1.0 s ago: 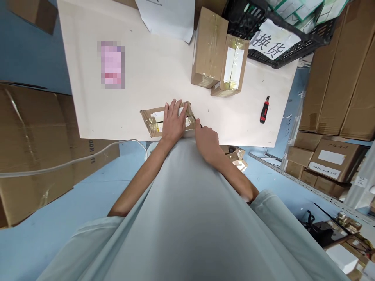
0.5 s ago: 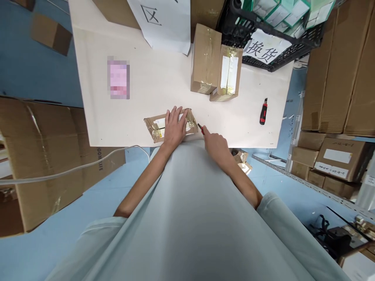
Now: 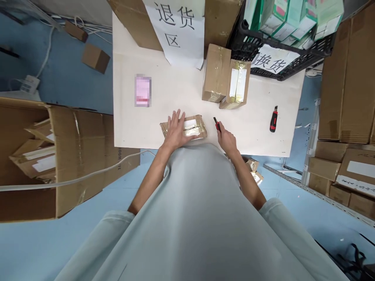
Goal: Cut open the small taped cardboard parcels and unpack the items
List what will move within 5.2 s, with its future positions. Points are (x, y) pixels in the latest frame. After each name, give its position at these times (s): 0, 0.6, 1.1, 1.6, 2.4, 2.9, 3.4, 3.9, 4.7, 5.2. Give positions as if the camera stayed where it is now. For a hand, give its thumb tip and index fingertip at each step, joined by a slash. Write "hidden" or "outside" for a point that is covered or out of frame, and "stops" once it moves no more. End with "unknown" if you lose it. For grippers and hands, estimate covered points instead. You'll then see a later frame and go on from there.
white translucent wrapping sheet: hidden hidden hidden (185, 128) (185, 128) (185, 128) (185, 128) (185, 128) (193, 123) (190, 124)
left hand: (197, 136)/(186, 113) (177, 133)/(165, 116) (180, 130)/(166, 120) (194, 137)/(194, 129) (189, 136)/(193, 140) (193, 143)/(192, 138) (188, 139)/(187, 133) (171, 132)/(166, 121) (190, 123)/(197, 117) (193, 122)/(195, 121)
right hand: (220, 132)/(220, 123) (203, 124)/(202, 114) (198, 125)/(194, 116) (202, 113)/(201, 110) (199, 121)/(203, 108) (210, 119)/(207, 110) (192, 130)/(195, 127) (198, 138)/(201, 128) (199, 138)/(201, 124) (200, 139)/(200, 125)

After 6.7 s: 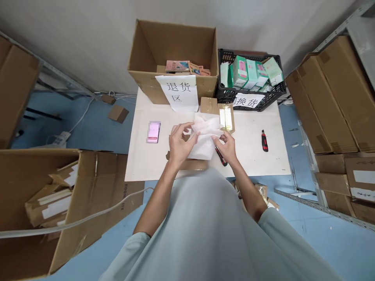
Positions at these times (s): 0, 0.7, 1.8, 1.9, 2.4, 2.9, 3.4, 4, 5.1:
small taped cardboard parcel: (189, 160) (189, 160) (176, 132) (175, 131) (173, 130) stops
red and black utility knife: (221, 156) (221, 156) (221, 156) (221, 156) (221, 156) (221, 156) (218, 151) (209, 148) (209, 148)
white translucent wrapping sheet: (204, 137) (238, 158) (231, 157) (231, 157) (235, 156) (243, 154) (243, 156) (244, 154) (233, 161)
left hand: (196, 132)/(192, 123) (231, 159)/(232, 154) (160, 135)/(162, 135) (159, 133)/(159, 132) (183, 144)/(189, 141) (222, 163)/(226, 160) (221, 164)/(224, 162) (223, 160)/(225, 157) (219, 163)/(219, 161)
right hand: (212, 136)/(213, 134) (242, 155)/(242, 155) unknown

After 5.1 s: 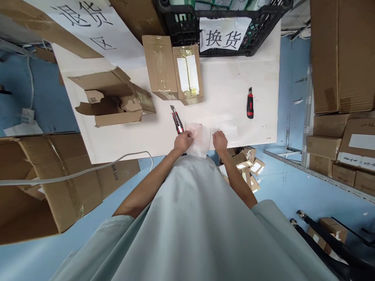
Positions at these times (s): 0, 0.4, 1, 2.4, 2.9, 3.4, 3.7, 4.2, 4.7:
white translucent wrapping sheet: (204, 137) (206, 134) (203, 134) (202, 137) (195, 135) (158, 104) (98, 101) (79, 89) (100, 97)
flat orange printed packet: hidden hidden (208, 130) (216, 117) stops
left hand: (191, 138)/(192, 136) (195, 140)/(194, 140) (187, 136)/(187, 136) (189, 137)/(189, 125) (181, 134)/(185, 131) (137, 107)/(122, 80) (91, 105)/(92, 103) (67, 90)/(69, 89) (93, 108)/(102, 105)
right hand: (214, 134)/(213, 135) (217, 135)/(215, 136) (231, 132)/(230, 133) (219, 118)/(222, 121) (216, 118)/(217, 119) (172, 103)/(178, 93) (75, 101)/(90, 95) (55, 101)/(84, 71) (106, 103)/(109, 105)

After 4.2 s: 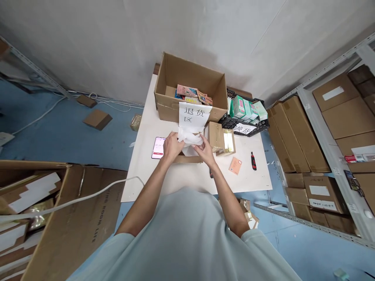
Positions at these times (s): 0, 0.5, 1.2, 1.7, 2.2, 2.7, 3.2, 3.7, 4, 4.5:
white translucent wrapping sheet: (189, 140) (180, 144) (185, 146) stops
flat orange printed packet: (236, 165) (236, 165) (236, 165) (236, 164) (238, 162) (241, 156) (228, 151) (222, 152) (222, 151) (220, 154)
left hand: (184, 139)/(182, 139) (180, 150)/(180, 149) (224, 159)/(226, 158) (238, 169)/(232, 166) (238, 166)/(231, 165) (241, 157)/(235, 158) (230, 158)/(227, 155) (220, 153)/(212, 147) (223, 151)/(216, 153) (227, 156)/(220, 158)
right hand: (191, 144)/(197, 133) (186, 148)/(183, 149) (230, 163)/(228, 162) (237, 171)/(237, 171) (238, 165)/(239, 169) (247, 162)/(240, 165) (227, 159)/(224, 153) (230, 155)/(225, 153) (232, 155)/(226, 152) (218, 163)/(219, 153)

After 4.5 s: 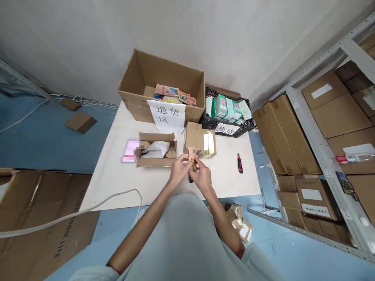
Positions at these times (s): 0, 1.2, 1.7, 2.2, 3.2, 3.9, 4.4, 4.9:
small taped cardboard parcel: (156, 150) (156, 150) (156, 150) (156, 150) (153, 150) (241, 173) (284, 242) hidden
white translucent wrapping sheet: (156, 149) (156, 149) (156, 149) (156, 149) (153, 149) (242, 172) (286, 243) hidden
flat orange printed packet: (192, 158) (201, 160) (195, 173) (187, 121) hidden hidden hidden hidden
left hand: (196, 160)/(190, 161) (196, 157)/(193, 161) (192, 172)/(187, 170) (178, 121)/(175, 119) unknown
right hand: (189, 167)/(192, 156) (209, 160)/(209, 162) (200, 175)/(200, 173) (198, 127)/(197, 123) (174, 149)/(171, 152) (265, 193)/(252, 186) (305, 277)/(289, 264) (283, 254)/(275, 249)

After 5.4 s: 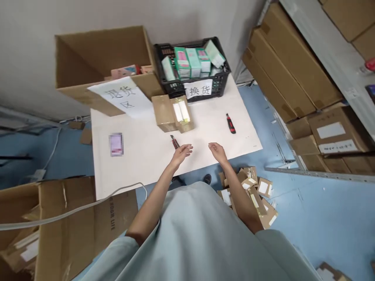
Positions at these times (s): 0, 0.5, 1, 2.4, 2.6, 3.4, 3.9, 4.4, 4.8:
cardboard parcel with yellow tape and white label: (182, 113) (182, 113) (182, 114) (155, 150) (147, 158) (150, 163) (145, 163) (144, 164) (141, 161)
left hand: (192, 145)/(192, 146) (126, 148)/(134, 148) (119, 142)/(129, 143) (147, 162)/(147, 151) (140, 171)/(139, 160) (139, 176)/(133, 167) (128, 172)/(128, 168) (134, 182)/(133, 174) (127, 175)/(128, 171)
right hand: (207, 145)/(207, 146) (178, 126)/(176, 132) (185, 124)/(184, 128) (164, 152)/(174, 156) (158, 156)/(169, 159) (162, 171)/(168, 161) (153, 161)/(161, 163) (152, 174)/(164, 164) (151, 171)/(162, 162)

